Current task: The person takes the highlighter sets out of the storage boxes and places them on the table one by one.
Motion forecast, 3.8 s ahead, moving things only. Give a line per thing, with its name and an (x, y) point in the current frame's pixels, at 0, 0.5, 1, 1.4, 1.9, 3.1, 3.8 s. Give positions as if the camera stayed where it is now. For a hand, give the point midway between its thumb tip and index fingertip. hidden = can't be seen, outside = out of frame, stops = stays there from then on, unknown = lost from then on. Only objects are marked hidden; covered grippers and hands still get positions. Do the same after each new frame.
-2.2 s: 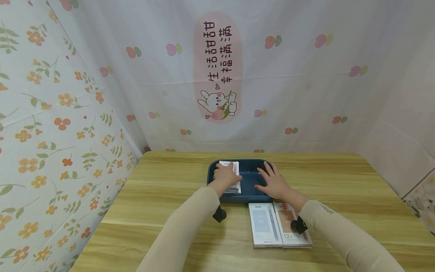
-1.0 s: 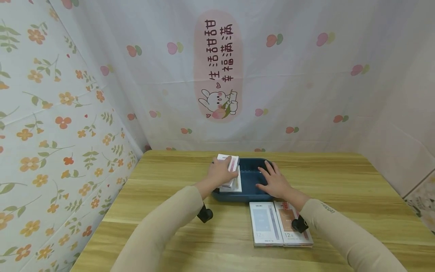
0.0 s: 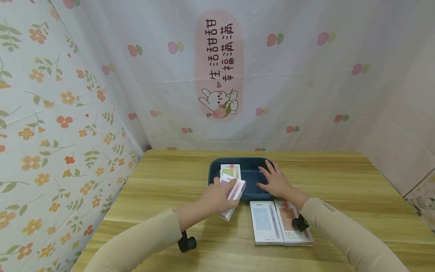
purple highlighter box: (228, 196) (228, 212) (230, 225) (227, 228) (231, 229) (239, 228) (240, 222)
left hand: (240, 191) (241, 208) (244, 224) (241, 226) (244, 226) (246, 236) (245, 232)

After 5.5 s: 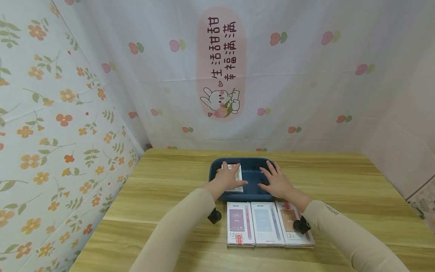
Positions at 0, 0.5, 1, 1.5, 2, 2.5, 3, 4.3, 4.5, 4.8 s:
yellow-green highlighter box: (232, 178) (232, 177) (231, 177) (232, 175) (229, 172) (223, 177) (212, 187) (199, 224) (202, 225) (204, 225)
left hand: (245, 173) (244, 175) (243, 175) (244, 172) (241, 169) (236, 173) (224, 183) (209, 220) (213, 223) (216, 224)

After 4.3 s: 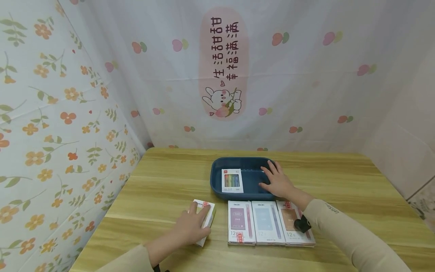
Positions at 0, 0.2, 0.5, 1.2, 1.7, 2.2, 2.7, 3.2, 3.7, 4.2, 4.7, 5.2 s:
yellow-green highlighter box: (200, 222) (203, 224) (206, 223) (210, 224) (214, 222) stops
left hand: (211, 218) (214, 221) (217, 222) (224, 224) (226, 220) (227, 218) (227, 218) (227, 218) (234, 204) (240, 170) (245, 172) (245, 179)

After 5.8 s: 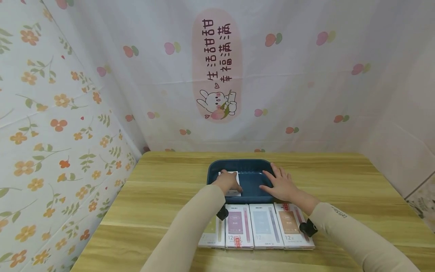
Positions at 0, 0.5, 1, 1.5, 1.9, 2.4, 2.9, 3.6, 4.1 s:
white box with rainbow pens: (230, 184) (229, 183) (228, 182) (229, 176) (223, 169) (210, 165) (192, 172) (183, 198) (181, 212)
left hand: (241, 182) (242, 181) (242, 180) (242, 173) (237, 164) (223, 161) (204, 168) (194, 193) (193, 207)

